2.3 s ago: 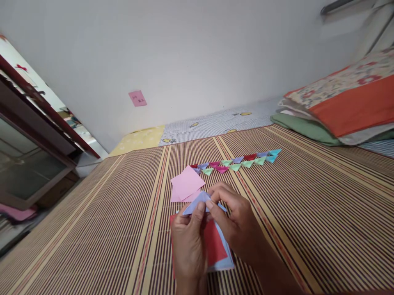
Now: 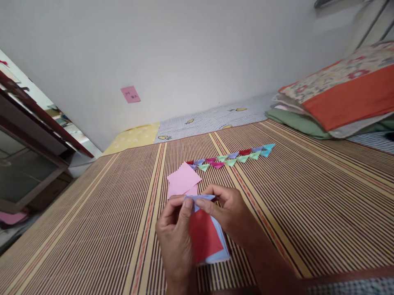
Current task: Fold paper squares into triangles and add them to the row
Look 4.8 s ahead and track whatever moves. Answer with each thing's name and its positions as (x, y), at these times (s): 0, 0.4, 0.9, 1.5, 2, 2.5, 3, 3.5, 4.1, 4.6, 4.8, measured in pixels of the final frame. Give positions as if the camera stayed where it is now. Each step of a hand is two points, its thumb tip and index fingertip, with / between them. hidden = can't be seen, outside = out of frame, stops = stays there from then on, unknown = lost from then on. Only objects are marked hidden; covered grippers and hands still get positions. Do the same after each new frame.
light blue folded paper: (198, 201) (196, 205) (198, 204) (203, 207) (204, 205) (207, 214) (203, 209) (206, 204) (210, 203) (203, 209) (202, 209)
left hand: (190, 198)/(191, 202) (191, 197)/(189, 201) (192, 199)/(190, 203) (197, 199)/(196, 207) (201, 201)/(200, 207) (211, 205)/(212, 210) (215, 209)/(210, 212) (211, 204)/(214, 211) (206, 207)/(207, 216) (212, 211)/(208, 216) (214, 212)/(210, 215)
right hand: (198, 201)/(200, 207) (197, 201)/(208, 212) (203, 207)/(208, 212) (204, 213)/(208, 215) (202, 209)/(210, 218) (205, 201)/(208, 209) (207, 193)/(212, 203) (209, 189)/(213, 199) (212, 187)/(217, 197) (204, 193)/(208, 202) (202, 195)/(208, 204)

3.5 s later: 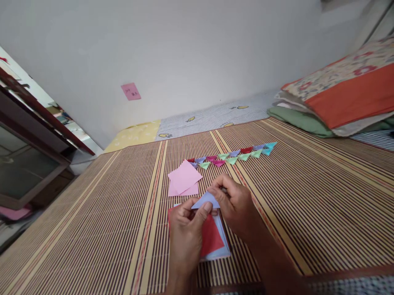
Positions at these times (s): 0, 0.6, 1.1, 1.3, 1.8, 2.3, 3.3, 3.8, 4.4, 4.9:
light blue folded paper: (207, 201) (211, 201) (204, 206) (203, 206) (195, 198) (198, 198) (212, 207) (202, 193) (207, 210) (209, 210)
left hand: (212, 201)/(215, 208) (207, 204)/(208, 213) (213, 208)/(209, 213) (215, 209)/(211, 213) (202, 205)/(198, 203) (201, 203)/(199, 209) (215, 208)/(213, 212) (200, 197)/(197, 195) (203, 202)/(202, 200) (208, 205)/(203, 203)
right hand: (210, 186)/(215, 197) (214, 185)/(218, 195) (205, 190)/(209, 199) (203, 192)/(209, 201) (200, 202)/(203, 210) (214, 197)/(221, 209) (205, 199)/(210, 207) (207, 199)/(200, 185) (211, 195)/(209, 198) (212, 193)/(210, 193)

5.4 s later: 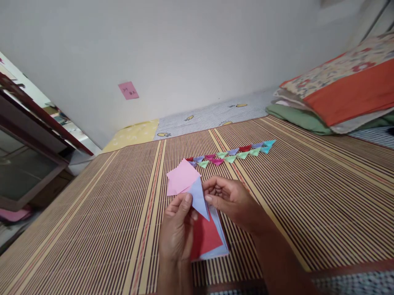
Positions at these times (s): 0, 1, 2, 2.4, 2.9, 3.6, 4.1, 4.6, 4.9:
light blue folded paper: (198, 197) (196, 202) (201, 203) (198, 201) (197, 199) (203, 204) (210, 211) (209, 207) (208, 208)
left hand: (193, 195)/(193, 199) (195, 194)/(195, 192) (211, 198)/(213, 197) (203, 195)/(210, 200) (202, 194)/(210, 205) (209, 197)/(217, 218) (205, 202)/(208, 223) (204, 200)/(207, 210) (203, 199)/(205, 206)
right hand: (206, 198)/(200, 193) (200, 195)/(190, 197) (205, 192)/(205, 197) (207, 192)/(209, 199) (205, 193)/(205, 193) (201, 199)/(196, 198) (202, 196)/(203, 202) (206, 192)/(209, 203) (204, 194)/(204, 203)

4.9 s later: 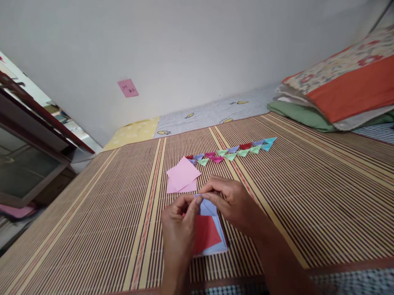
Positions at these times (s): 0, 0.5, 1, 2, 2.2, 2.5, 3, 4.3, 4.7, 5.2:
light blue folded paper: (207, 206) (210, 206) (204, 198) (204, 203) (203, 199) (200, 197) (203, 203) (192, 211) stops
left hand: (202, 197)/(204, 203) (200, 196)/(199, 213) (195, 193)/(196, 209) (199, 194)/(198, 212) (185, 189)/(194, 206) (193, 194)/(196, 205) (196, 196)/(200, 201) (189, 196)/(189, 205) stops
right hand: (203, 192)/(203, 201) (206, 185)/(217, 200) (202, 195)/(207, 203) (198, 203)/(205, 211) (199, 199)/(203, 205) (197, 196)/(202, 203) (199, 191)/(194, 197) (196, 209)/(185, 215) (190, 209)/(188, 215) (191, 204)/(193, 210)

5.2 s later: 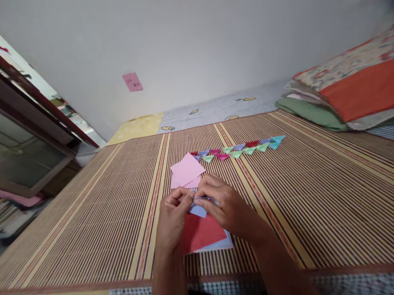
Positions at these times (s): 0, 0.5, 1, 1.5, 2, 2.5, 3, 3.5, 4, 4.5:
light blue folded paper: (198, 206) (201, 208) (203, 211) (204, 211) (203, 208) (201, 204) (202, 201) (208, 202) (208, 196) (206, 199)
left hand: (195, 192)/(195, 200) (200, 195)/(200, 206) (200, 197)/(202, 211) (201, 199)/(206, 209) (198, 197)/(199, 211) (195, 192)/(196, 208) (194, 192)/(196, 208) (205, 195)/(206, 205) (205, 191)/(208, 200) (199, 189)/(200, 203)
right hand: (196, 199)/(199, 205) (198, 203)/(202, 209) (199, 203)/(204, 205) (202, 199)/(206, 204) (199, 200)/(204, 197) (201, 198)/(207, 205) (208, 194)/(213, 204) (204, 188)/(208, 195) (208, 181)/(210, 188) (204, 188)/(206, 191)

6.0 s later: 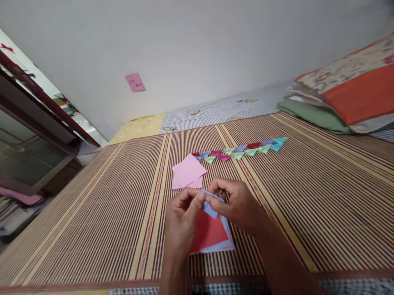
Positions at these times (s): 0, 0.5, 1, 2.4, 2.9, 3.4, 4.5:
light blue folded paper: (211, 203) (205, 196) (210, 202) (202, 184) (195, 190) (193, 190) (206, 192)
left hand: (205, 193)/(208, 201) (206, 195)/(207, 199) (207, 194)/(207, 192) (204, 190)/(200, 189) (191, 185)/(192, 186) (192, 186)/(190, 184) (201, 189)/(203, 184)
right hand: (207, 198)/(212, 203) (211, 191)/(215, 201) (207, 197)/(213, 205) (208, 186)/(206, 189) (205, 190)/(194, 191) (199, 192)/(191, 195) (205, 189)/(207, 196)

